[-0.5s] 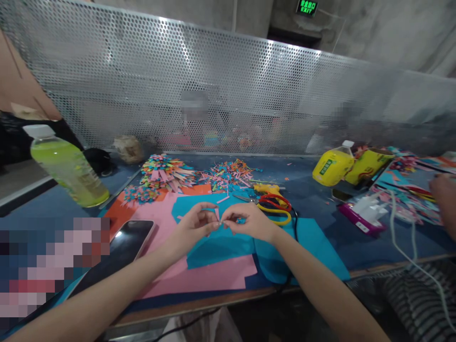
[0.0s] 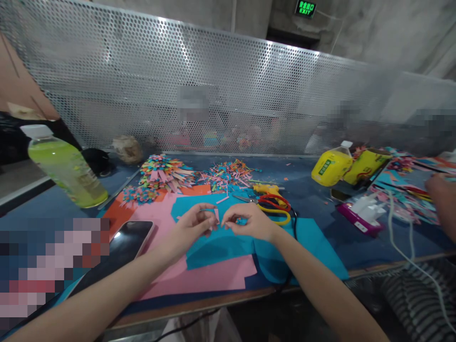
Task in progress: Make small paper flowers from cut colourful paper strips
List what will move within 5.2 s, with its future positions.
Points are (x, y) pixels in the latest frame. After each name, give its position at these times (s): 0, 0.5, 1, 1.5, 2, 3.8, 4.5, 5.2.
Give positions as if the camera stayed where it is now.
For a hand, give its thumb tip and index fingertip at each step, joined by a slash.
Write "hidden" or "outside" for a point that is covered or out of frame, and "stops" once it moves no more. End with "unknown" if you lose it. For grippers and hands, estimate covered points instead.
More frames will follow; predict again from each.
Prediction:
small pink and blue paper flower: hidden hidden (237, 231) (237, 231) (237, 231) hidden (218, 211) (226, 202)
left hand: (218, 218)/(216, 209) (218, 220)/(217, 208) (217, 221)/(217, 209) (225, 237)/(229, 214) (217, 218)/(222, 218) (211, 215)/(225, 214) (213, 217)/(213, 217) (211, 212)/(210, 219)
right hand: (229, 223)/(224, 225) (232, 225)/(236, 229) (296, 300)/(281, 302) (249, 251)/(233, 244) (239, 206)/(234, 202) unknown

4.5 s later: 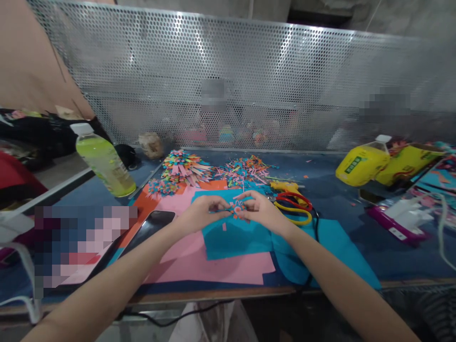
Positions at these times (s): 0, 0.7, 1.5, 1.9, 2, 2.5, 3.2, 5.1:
small pink and blue paper flower: (237, 207) (245, 198) (238, 205) (243, 203) (243, 203) (244, 205) (246, 210) (245, 218)
left hand: (232, 213)/(231, 213) (230, 208)/(229, 214) (235, 209)/(233, 201) (227, 200)/(224, 194) (226, 200)/(224, 197) (275, 305)/(278, 296) outside/(287, 329) (213, 207)/(219, 204)
right hand: (238, 212)/(238, 201) (247, 199)/(251, 190) (244, 205)/(246, 195) (245, 205)/(248, 196) (245, 204)/(249, 197) (246, 205)/(248, 199) (247, 210)/(247, 204) (290, 199)/(294, 195)

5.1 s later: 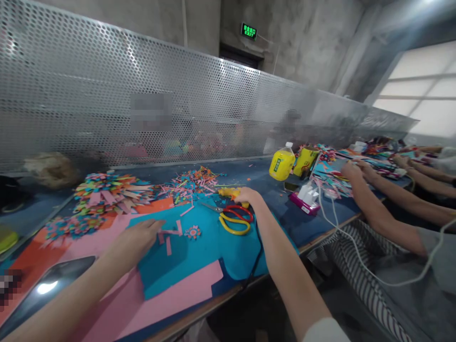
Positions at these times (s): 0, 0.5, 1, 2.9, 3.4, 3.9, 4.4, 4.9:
yellow hot glue gun: (232, 194) (226, 173) (196, 194) (235, 194) stops
small pink and blue paper flower: (193, 232) (193, 232) (193, 232) (193, 232) (187, 228) (181, 223) (178, 224) (178, 226)
short pink paper strip: hidden (165, 223) (159, 220) (162, 222) (161, 225) (163, 226) (162, 229) (159, 231)
left hand: (154, 231)/(164, 225) (165, 227)/(166, 226) (157, 224)/(159, 223) (159, 224)/(161, 224) (160, 225)/(162, 223) (163, 224)/(166, 224) (167, 227)/(170, 225) (167, 229)/(173, 213)
right hand: (235, 201)/(239, 197) (225, 184)/(230, 178) (203, 206)/(205, 193) (205, 210)/(210, 202) (188, 234)/(191, 221) (180, 230)/(188, 215) stops

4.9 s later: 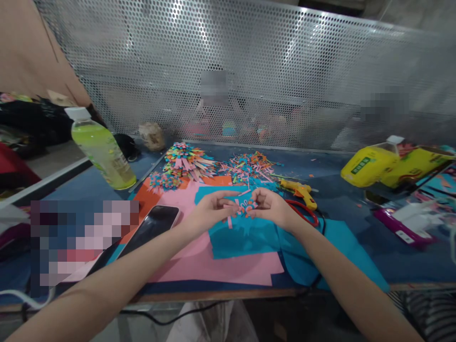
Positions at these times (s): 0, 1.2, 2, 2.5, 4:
small pink and blue paper flower: (246, 207) (248, 207) (254, 205) (250, 219) (224, 205)
short pink paper strip: (231, 207) (232, 208) (245, 207) (239, 237) hidden
left hand: (240, 208)/(242, 193) (241, 211)/(243, 192) (231, 194)/(230, 183) (245, 216)/(245, 208) (231, 201)/(227, 193)
right hand: (250, 215)/(255, 201) (250, 216)/(256, 203) (253, 213)/(255, 204) (261, 222)/(251, 221) (294, 193)/(310, 189)

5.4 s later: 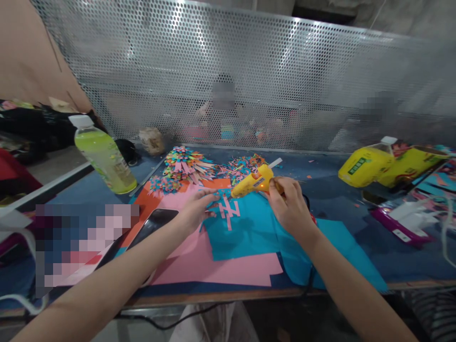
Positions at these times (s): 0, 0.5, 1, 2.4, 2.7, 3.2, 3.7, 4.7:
yellow hot glue gun: (255, 181) (255, 181) (256, 182) (303, 192) stops
small pink and blue paper flower: (216, 199) (217, 198) (219, 197) (242, 211) (247, 206) (250, 207) (252, 212) (255, 214)
short pink paper strip: hidden hidden hidden (237, 227) (236, 206) (236, 209) (241, 214) (242, 215)
left hand: (222, 197)/(218, 193) (224, 197)/(219, 193) (224, 198)/(219, 192) (233, 212)/(235, 206) (234, 200)/(235, 203) (235, 216)/(244, 195) (241, 214)/(241, 200) (241, 219)/(249, 210)
right hand: (272, 195)/(264, 183) (273, 195)/(264, 185) (273, 194)/(262, 185) (252, 213)/(244, 192) (249, 210)/(249, 210) (252, 214)/(251, 216) (251, 218)/(250, 219) (252, 219)/(249, 218)

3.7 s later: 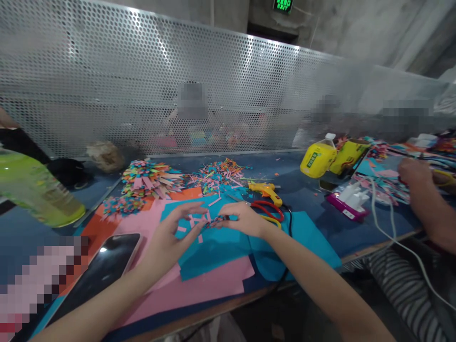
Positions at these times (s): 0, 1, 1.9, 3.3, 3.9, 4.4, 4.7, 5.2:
short pink paper strip: (207, 224) (207, 225) (205, 226) (202, 222) (213, 214) (209, 224) stops
left hand: (203, 225)/(204, 210) (204, 230)/(212, 219) (202, 231)/(212, 220) (201, 223)/(205, 220) (196, 216)/(195, 209) (206, 223)/(204, 229) (205, 224)/(204, 231) (205, 224)/(200, 232)
right hand: (216, 227)/(216, 227) (217, 228)/(215, 227) (218, 227)/(215, 225) (219, 229)/(221, 230) (224, 216)/(219, 211) (225, 222)/(210, 215) stops

